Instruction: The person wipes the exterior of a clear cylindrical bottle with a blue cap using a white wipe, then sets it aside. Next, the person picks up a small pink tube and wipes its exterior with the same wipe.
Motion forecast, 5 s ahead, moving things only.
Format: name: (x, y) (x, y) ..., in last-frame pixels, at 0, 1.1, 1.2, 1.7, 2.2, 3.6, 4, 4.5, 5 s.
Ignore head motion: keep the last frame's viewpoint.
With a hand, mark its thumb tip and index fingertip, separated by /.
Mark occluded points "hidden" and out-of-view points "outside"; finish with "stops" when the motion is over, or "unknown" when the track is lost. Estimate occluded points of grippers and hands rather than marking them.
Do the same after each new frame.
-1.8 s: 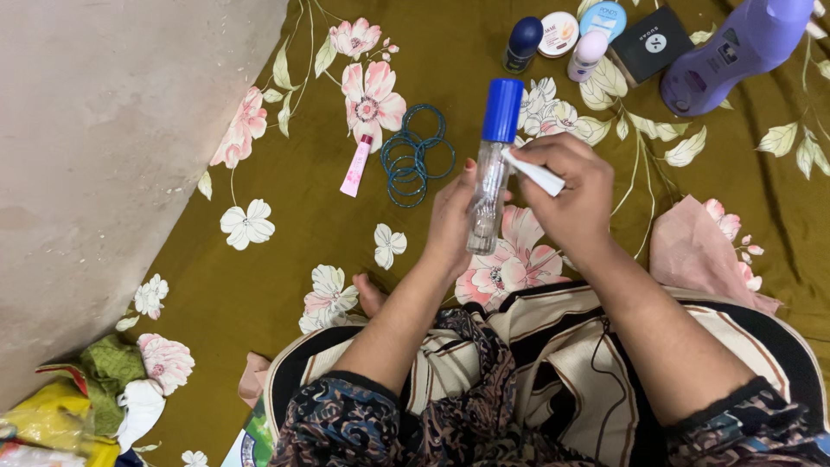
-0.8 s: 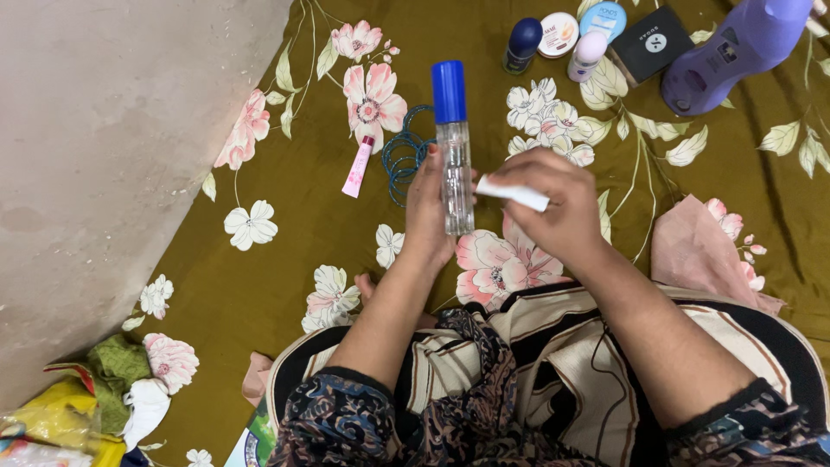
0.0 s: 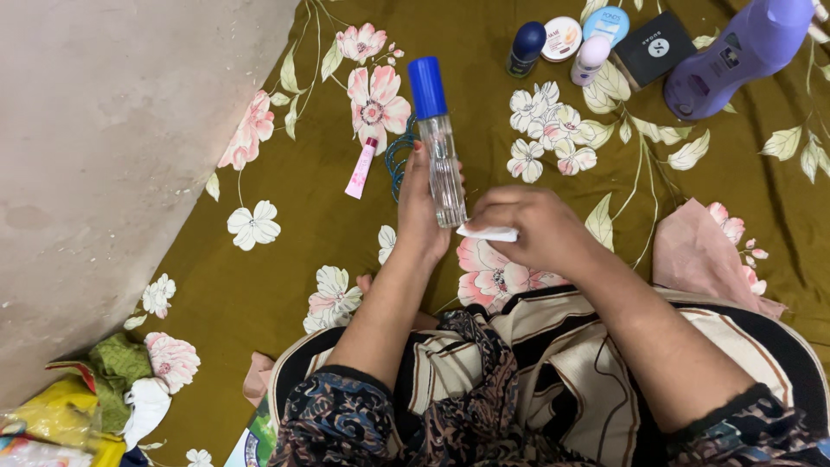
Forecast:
clear bottle with blue cap: (438, 143) (440, 137) (452, 142) (505, 166) (456, 154) (452, 145) (493, 160) (476, 153) (445, 144)
folded white wipe: (489, 233) (506, 219) (514, 207) (544, 174) (491, 220) (485, 235) (544, 175) (503, 201) (490, 229)
left hand: (416, 148)/(442, 147) (422, 149)/(453, 129) (429, 150)/(466, 135) (474, 171)/(508, 181) (433, 153)/(474, 143) (433, 153)/(457, 160) (469, 165)/(492, 169) (453, 159)/(479, 159) (433, 152)/(454, 154)
right hand: (495, 240)/(469, 226) (499, 225)/(482, 205) (502, 204)/(493, 188) (537, 169)/(528, 148) (484, 223)/(472, 202) (490, 242)/(465, 223) (540, 172)/(527, 152) (498, 202)/(484, 178) (488, 234)/(464, 222)

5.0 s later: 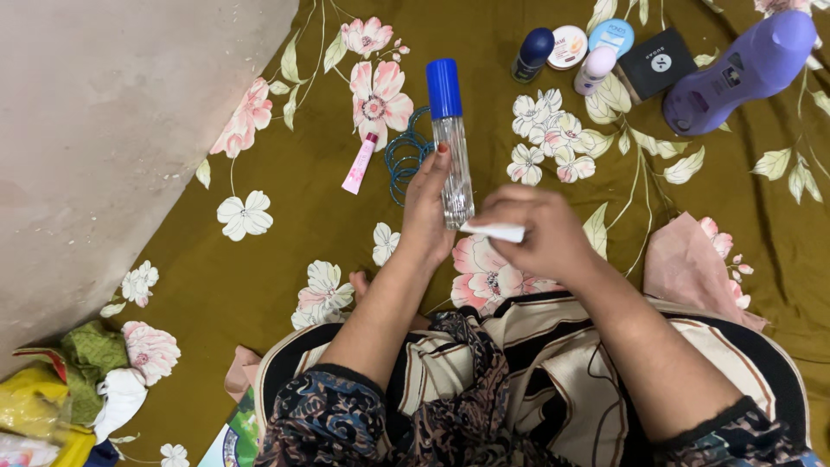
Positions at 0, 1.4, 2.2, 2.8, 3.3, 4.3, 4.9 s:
clear bottle with blue cap: (451, 144) (457, 141) (512, 165) (464, 145) (476, 150) (467, 146) (477, 147)
folded white wipe: (494, 231) (488, 227) (553, 174) (493, 218) (523, 196) (493, 217) (522, 195)
left hand: (440, 150)/(460, 154) (439, 148)/(461, 148) (491, 170)/(516, 174) (440, 153)/(467, 154) (457, 155)/(487, 152) (450, 150)/(481, 144) (456, 153)/(483, 155)
right hand: (492, 236)/(469, 223) (486, 231)/(470, 213) (542, 167)/(538, 148) (489, 221)/(477, 200) (518, 192)/(504, 175) (487, 215)/(479, 199) (515, 186)/(506, 173)

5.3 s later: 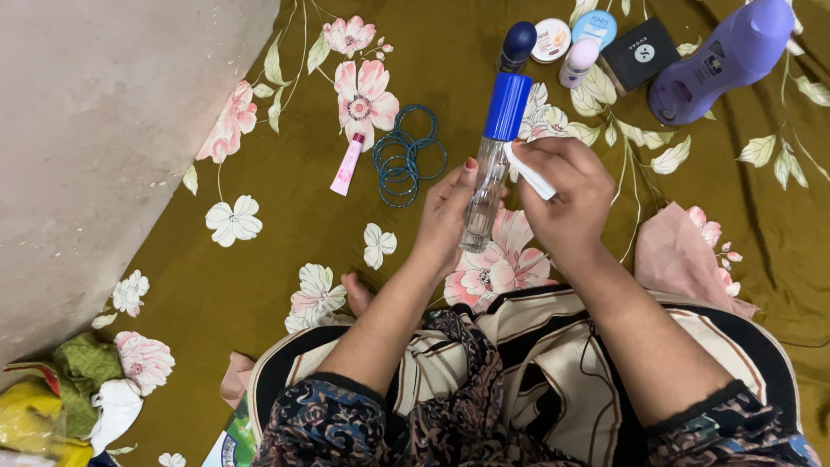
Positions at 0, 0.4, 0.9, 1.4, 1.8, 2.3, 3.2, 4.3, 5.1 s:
clear bottle with blue cap: (493, 162) (472, 153) (456, 144) (437, 139) (461, 144) (421, 130) (443, 136) (445, 139) (466, 145)
folded white wipe: (530, 173) (502, 193) (482, 209) (478, 222) (488, 196) (465, 231) (478, 209) (478, 211) (502, 191)
left hand: (468, 164)/(497, 175) (449, 159)/(476, 165) (433, 155)/(459, 154) (413, 148)/(443, 142) (438, 152)/(462, 148) (395, 137)/(433, 129) (426, 145)/(454, 142) (422, 149)/(451, 150) (450, 157)/(481, 149)
right hand: (523, 168)/(517, 146) (497, 193)/(486, 173) (478, 208)/(466, 188) (471, 222)/(456, 206) (483, 194)/(470, 171) (466, 236)/(443, 223) (475, 210)/(459, 189) (473, 212)/(457, 192) (494, 190)/(485, 166)

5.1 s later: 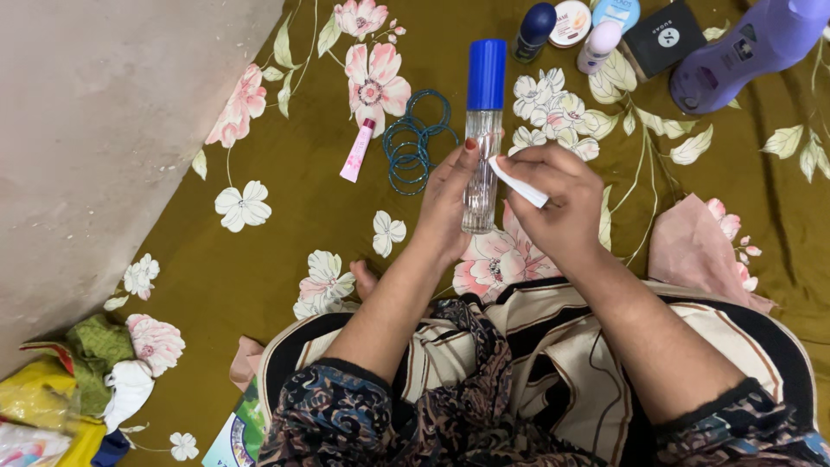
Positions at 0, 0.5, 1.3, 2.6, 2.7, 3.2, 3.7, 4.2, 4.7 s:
clear bottle with blue cap: (482, 136) (449, 125) (471, 133) (441, 122) (435, 124) (507, 153) (490, 143) (443, 122) (509, 148)
folded white wipe: (519, 184) (494, 216) (502, 196) (482, 226) (482, 236) (555, 155) (517, 182) (474, 237) (551, 155)
left hand: (466, 147)/(497, 140) (433, 134)/(465, 121) (452, 140)/(472, 138) (415, 130)/(448, 121) (423, 128)/(443, 123) (491, 160)/(515, 163) (474, 146)/(502, 153) (424, 134)/(447, 127) (485, 157)/(513, 162)
right hand: (510, 182)/(502, 158) (490, 219)/(472, 199) (496, 196)/(483, 172) (479, 230)/(462, 214) (486, 239)/(466, 228) (559, 153)/(547, 127) (512, 178)/(505, 157) (475, 234)/(456, 227) (551, 155)/(544, 124)

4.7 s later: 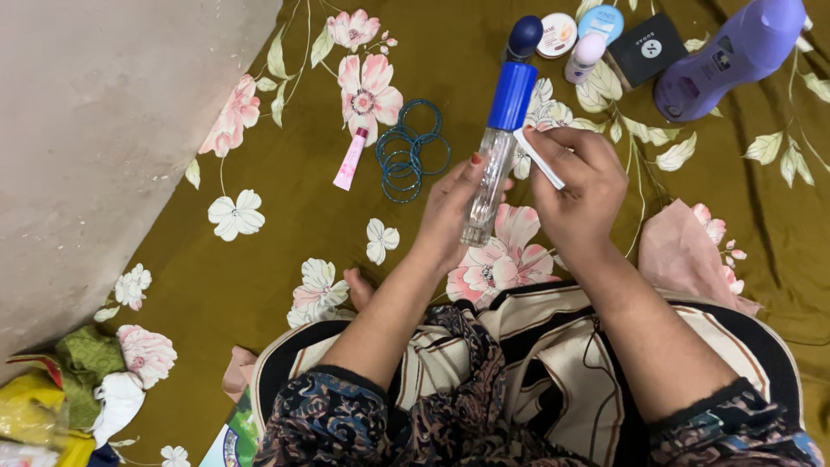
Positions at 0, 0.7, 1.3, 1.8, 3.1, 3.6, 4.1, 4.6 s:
clear bottle with blue cap: (497, 153) (454, 136) (469, 143) (494, 155) (495, 155) (442, 133) (481, 146) (470, 144)
folded white wipe: (538, 160) (477, 209) (521, 175) (524, 170) (529, 167) (469, 219) (525, 171) (494, 197)
left hand: (474, 162)/(501, 166) (431, 147)/(459, 148) (445, 149)/(476, 149) (470, 159)/(497, 164) (478, 167)/(498, 163) (425, 144)/(446, 145) (457, 156)/(477, 150) (446, 151)/(469, 148)
right hand: (538, 160)/(530, 129) (480, 212)/(464, 187) (523, 174)/(509, 150) (521, 168)/(516, 142) (523, 163)/(520, 138) (467, 226)/(455, 201) (523, 165)/(513, 145) (490, 198)/(479, 173)

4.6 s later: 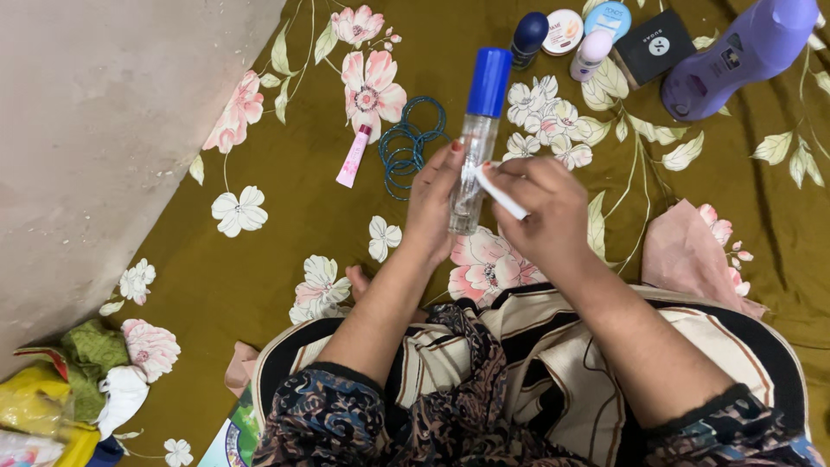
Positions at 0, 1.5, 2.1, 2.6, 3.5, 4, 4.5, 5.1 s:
clear bottle with blue cap: (477, 141) (444, 128) (504, 155) (468, 138) (487, 143) (473, 139) (481, 140) (496, 148)
folded white wipe: (501, 195) (478, 226) (545, 160) (496, 197) (538, 167) (493, 197) (534, 178) (520, 183)
left hand: (453, 148)/(476, 145) (427, 141)/(450, 141) (480, 159)/(510, 163) (444, 145)/(470, 152) (465, 153)/(487, 153) (449, 147)/(471, 149) (465, 157)/(475, 141) (482, 166)/(488, 147)
right hand: (496, 196)/(486, 171) (474, 231)/(457, 213) (538, 154)/(535, 132) (493, 199)/(480, 176) (530, 161)/(527, 143) (487, 200)/(478, 176) (528, 176)/(516, 155) (515, 181)/(505, 158)

